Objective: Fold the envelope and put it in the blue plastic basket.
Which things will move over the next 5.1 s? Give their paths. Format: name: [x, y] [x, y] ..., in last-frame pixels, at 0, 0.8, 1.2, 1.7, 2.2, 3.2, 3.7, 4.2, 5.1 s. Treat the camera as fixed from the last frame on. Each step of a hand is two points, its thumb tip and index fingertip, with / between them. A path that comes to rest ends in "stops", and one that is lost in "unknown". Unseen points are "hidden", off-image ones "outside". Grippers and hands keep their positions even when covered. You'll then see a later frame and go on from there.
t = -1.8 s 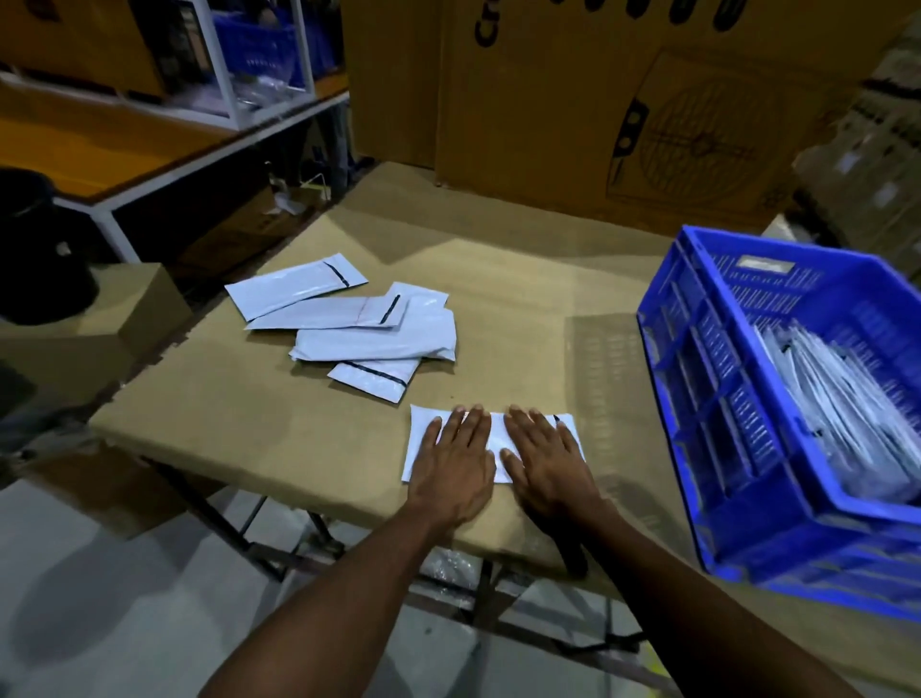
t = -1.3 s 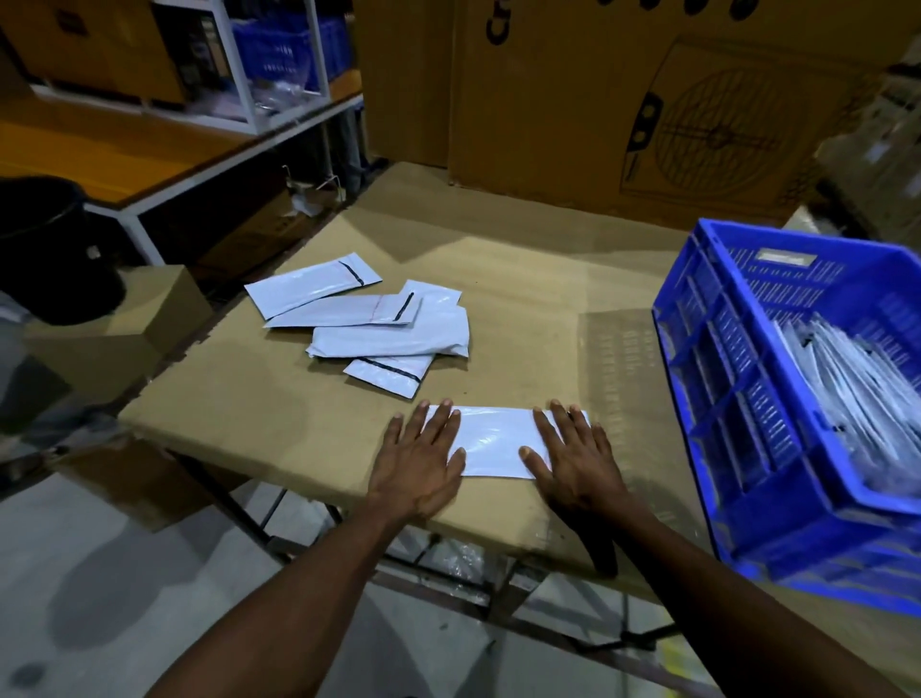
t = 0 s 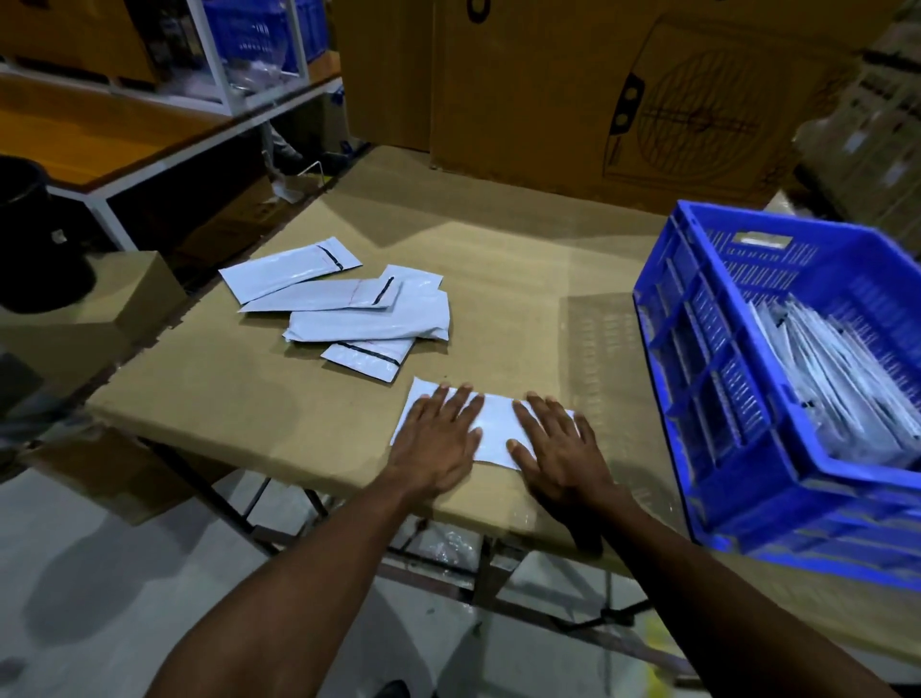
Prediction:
white plastic envelope: [489, 429] [489, 428] [494, 418] [493, 409] [708, 294] outside [903, 391] hidden hidden
left hand: [477, 429]/[477, 394] [457, 430]/[455, 388] [458, 448]/[466, 417] [457, 429]/[449, 376] [568, 445]/[550, 387] [658, 456]/[627, 425] [651, 459]/[629, 427] [621, 464]/[604, 428] [408, 386]/[388, 359]
right hand: [516, 443]/[520, 405] [500, 470]/[506, 420] [517, 440]/[516, 434] [520, 450]/[516, 442] [727, 305]/[707, 279] outside [903, 414]/[875, 392] [785, 306]/[776, 282] [446, 404]/[455, 377]

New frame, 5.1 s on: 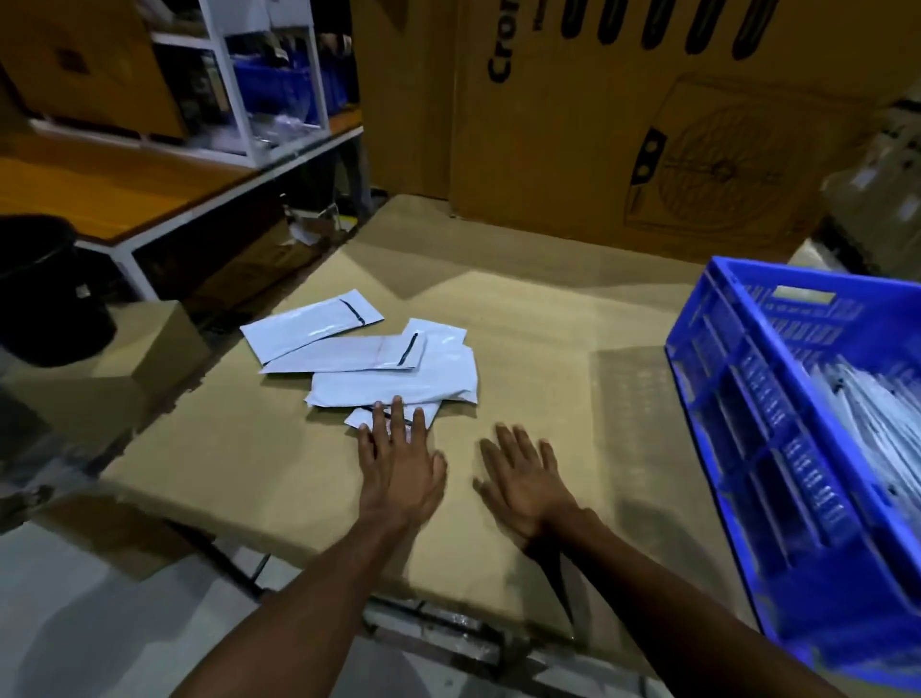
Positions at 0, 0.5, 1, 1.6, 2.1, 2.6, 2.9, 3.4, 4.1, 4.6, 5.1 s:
white plastic envelope: [393, 384] [384, 387] [483, 433] [511, 459] [519, 464] [523, 474] stops
left hand: [437, 455]/[415, 422] [439, 452]/[416, 413] [448, 455]/[453, 416] [461, 476]/[467, 447] [486, 484]/[481, 461] [508, 494]/[508, 450] [515, 479]/[511, 453] [490, 475]/[485, 437] [484, 474]/[481, 433] [515, 491]/[518, 461] [506, 483]/[498, 449]
right hand: [480, 479]/[486, 443] [469, 399]/[447, 370] [536, 470]/[526, 429] [513, 498]/[501, 449] [532, 500]/[532, 451] [525, 482]/[527, 446] [539, 482]/[542, 452] [551, 491]/[570, 449] [553, 486]/[569, 448] [534, 495]/[527, 462] [536, 494]/[536, 467]

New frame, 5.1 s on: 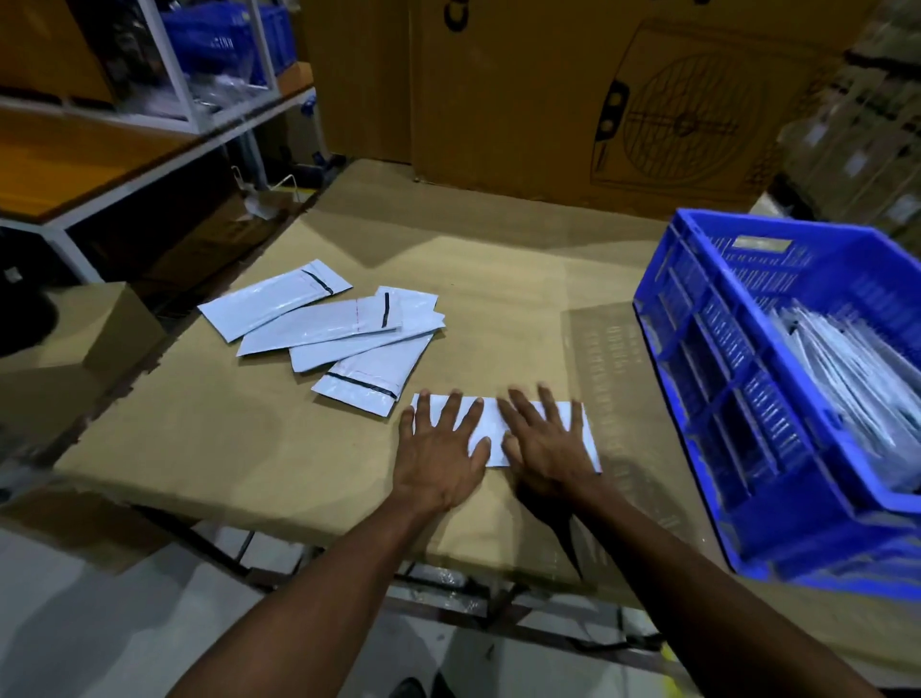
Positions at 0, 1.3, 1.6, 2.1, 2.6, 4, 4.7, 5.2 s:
white plastic envelope: [501, 433] [520, 432] [528, 396] [762, 317] outside outside outside outside
left hand: [482, 441]/[473, 410] [463, 470]/[488, 423] [486, 441]/[461, 376] [576, 461]/[557, 406] [656, 465]/[631, 418] [672, 467]/[636, 431] [635, 481]/[613, 452] [494, 457]/[475, 431]
right hand: [512, 448]/[511, 424] [540, 491]/[515, 481] [553, 433]/[536, 419] [761, 312]/[730, 286] outside [909, 429]/[875, 368] [781, 302]/[776, 271] [556, 363]/[553, 340]

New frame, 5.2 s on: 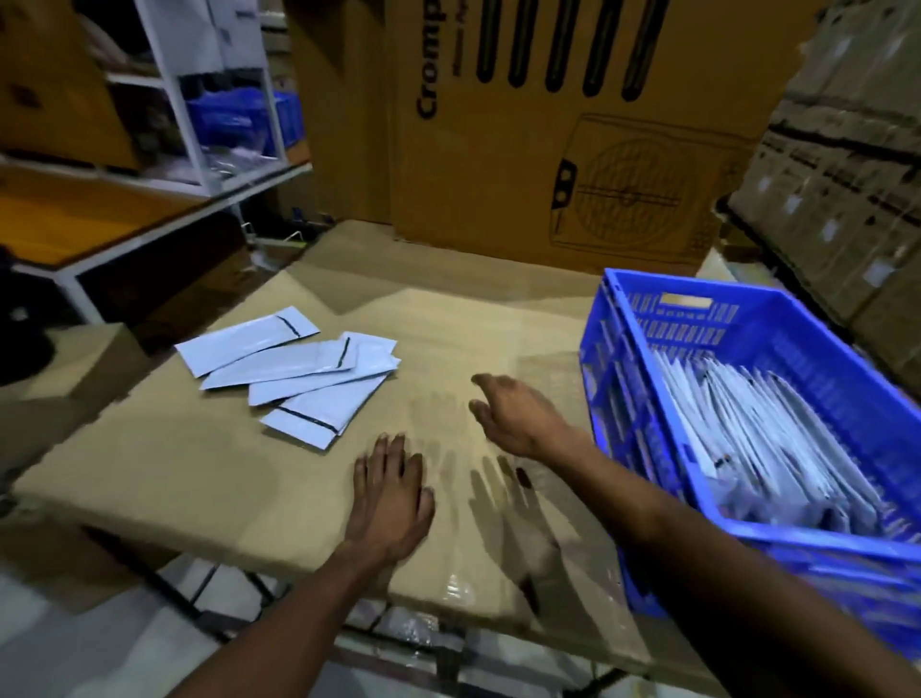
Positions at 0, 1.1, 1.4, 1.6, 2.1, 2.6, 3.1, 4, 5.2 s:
white envelope with black stripe: [328, 403] [405, 421] [448, 476] [448, 483] [450, 482] [443, 482] [447, 483] [445, 479] [438, 478]
left hand: [424, 492]/[412, 468] [377, 467]/[377, 442] [395, 501]/[416, 470] [389, 481]/[400, 460] [412, 486]/[414, 471] [406, 487]/[410, 454] [385, 490]/[383, 462] [438, 487]/[440, 470] [398, 485]/[397, 449]
right hand: [475, 403]/[479, 383] [434, 475]/[453, 438] [430, 479]/[439, 457] [431, 481]/[440, 463] [433, 482]/[434, 463] [452, 491]/[467, 453] [426, 476]/[448, 465] [468, 490]/[474, 455] [443, 498]/[467, 451]

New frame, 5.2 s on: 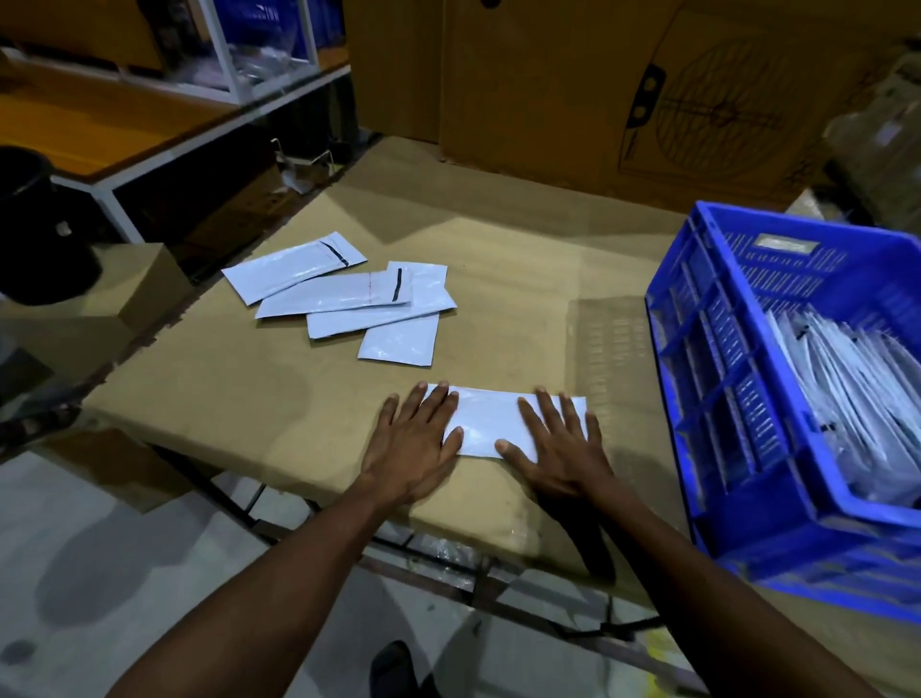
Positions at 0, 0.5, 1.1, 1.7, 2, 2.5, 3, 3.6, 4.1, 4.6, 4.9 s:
white envelope with black stripe: [498, 423] [501, 417] [499, 404] [526, 398] [535, 412] [497, 441] [496, 441] [497, 437] [494, 428] [490, 409] [510, 421]
left hand: [457, 428]/[452, 391] [465, 450]/[458, 396] [438, 435]/[444, 378] [435, 429]/[424, 365] [447, 423]/[431, 376] [455, 431]/[455, 393] [455, 429]/[456, 389] [455, 437]/[451, 390] [455, 430]/[457, 382] [434, 434]/[457, 397] [441, 430]/[466, 393]
right hand: [503, 444]/[526, 397] [519, 453]/[500, 413] [525, 448]/[502, 436] [561, 406]/[523, 389] [498, 399]/[508, 368] [469, 443]/[478, 409] [511, 452]/[521, 409] [473, 444]/[481, 403] [497, 469]/[493, 436] [500, 455]/[498, 434] [497, 461]/[490, 455]

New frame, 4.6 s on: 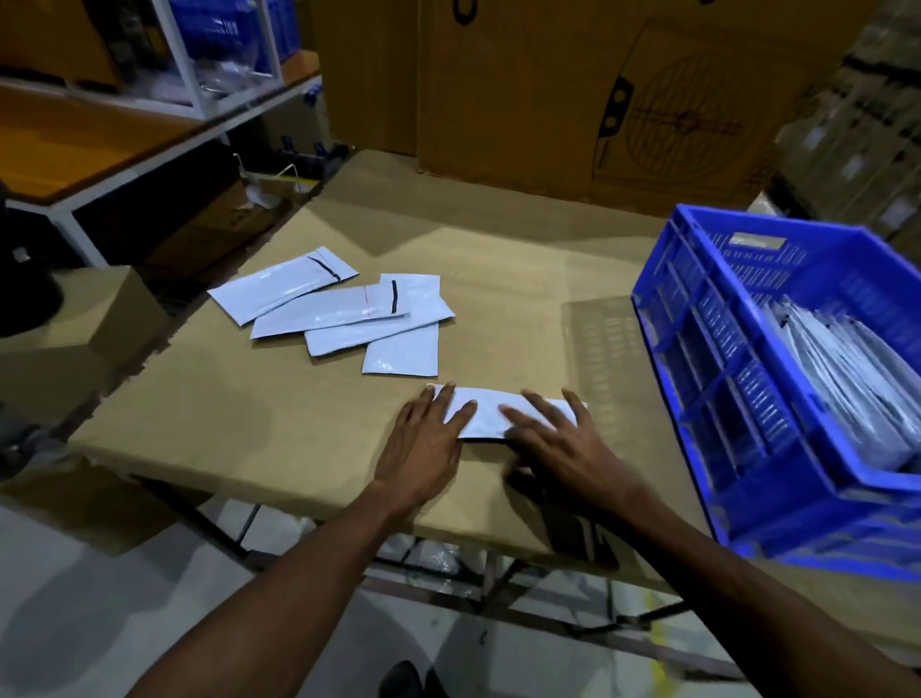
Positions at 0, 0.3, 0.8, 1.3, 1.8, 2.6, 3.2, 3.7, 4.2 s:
white envelope with black stripe: [504, 414] [523, 425] [651, 358] [864, 313] outside outside outside outside [916, 362]
left hand: [447, 445]/[466, 405] [455, 439]/[477, 400] [519, 433]/[504, 381] [638, 420]/[611, 395] [768, 326]/[754, 317] [907, 410]/[880, 356] outside/[916, 401] outside/[895, 395] [909, 425]/[882, 405]
right hand: [520, 460]/[515, 438] [516, 465]/[506, 460] [654, 349]/[626, 322] [882, 303]/[849, 275] outside outside outside outside [903, 377]/[882, 362]

